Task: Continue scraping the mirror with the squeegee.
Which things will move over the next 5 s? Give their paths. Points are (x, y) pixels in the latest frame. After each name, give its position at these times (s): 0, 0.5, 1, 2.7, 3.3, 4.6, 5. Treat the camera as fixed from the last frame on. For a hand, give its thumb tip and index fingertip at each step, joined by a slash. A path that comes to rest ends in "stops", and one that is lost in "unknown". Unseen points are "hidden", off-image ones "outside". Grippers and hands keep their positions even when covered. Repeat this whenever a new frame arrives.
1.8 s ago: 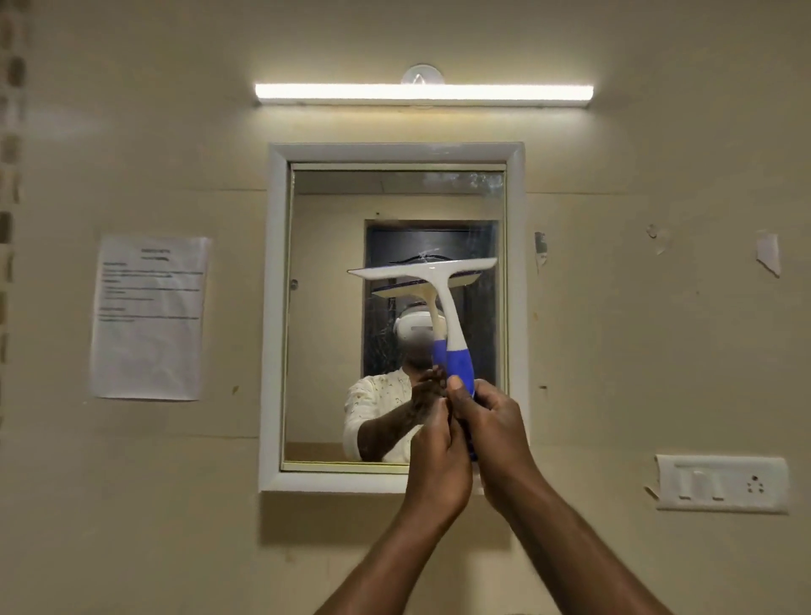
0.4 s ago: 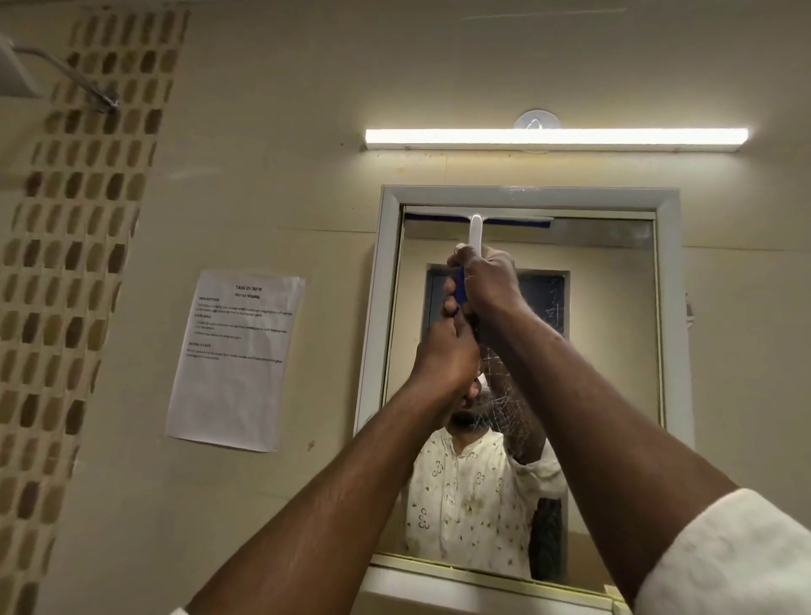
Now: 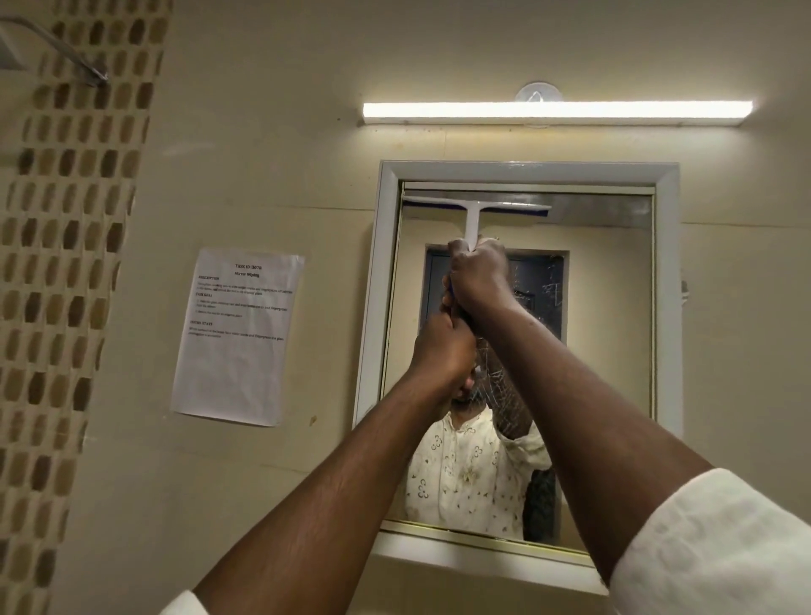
white squeegee with blue handle: (471, 236) (457, 329) (453, 448) (576, 219) (575, 273) (592, 518) (588, 582)
left hand: (459, 316)/(476, 331) (441, 428)/(461, 452) (443, 579)/(462, 611) (574, 292)/(598, 319) (567, 365)/(595, 386) outside outside
right hand: (456, 240)/(451, 255) (444, 332)/(434, 349) (437, 456)/(426, 469) (567, 227)/(570, 240) (558, 270)/(550, 295) (571, 524)/(566, 553) (570, 590)/outside

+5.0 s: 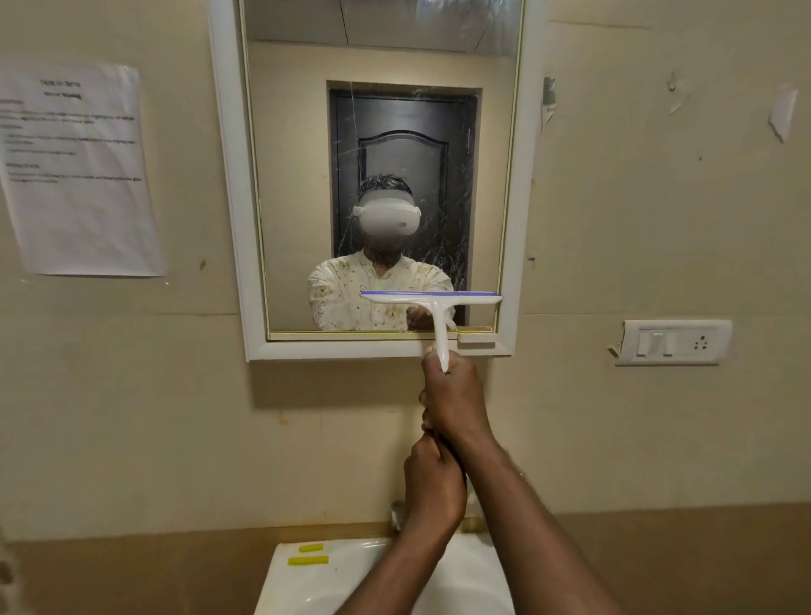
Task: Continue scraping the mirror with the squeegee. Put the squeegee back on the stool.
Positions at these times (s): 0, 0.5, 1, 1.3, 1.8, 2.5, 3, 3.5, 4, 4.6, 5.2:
white squeegee with blue handle: (441, 342) (441, 369) (439, 367) (413, 369) (342, 332) (64, 304) outside outside outside outside outside
left hand: (440, 430)/(463, 454) (432, 452)/(461, 485) (431, 447)/(457, 472) (405, 445)/(437, 482) (360, 425)/(385, 443) (143, 361)/(178, 371) (19, 546)/(10, 537) outside outside outside outside
right hand: (426, 348)/(425, 375) (427, 377)/(425, 406) (424, 373)/(424, 399) (396, 371)/(401, 397) (329, 343)/(337, 356) (126, 349)/(115, 330) outside outside outside outside outside

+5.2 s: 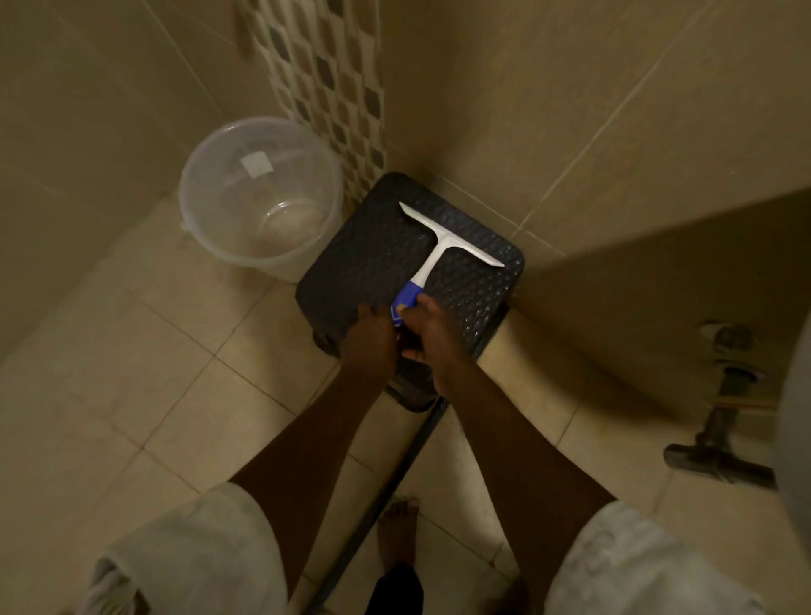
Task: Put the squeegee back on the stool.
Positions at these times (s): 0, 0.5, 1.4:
left hand: (395, 335)/(388, 305) (406, 352)/(391, 315) unknown
right hand: (397, 309)/(410, 297) (400, 328)/(415, 309) unknown

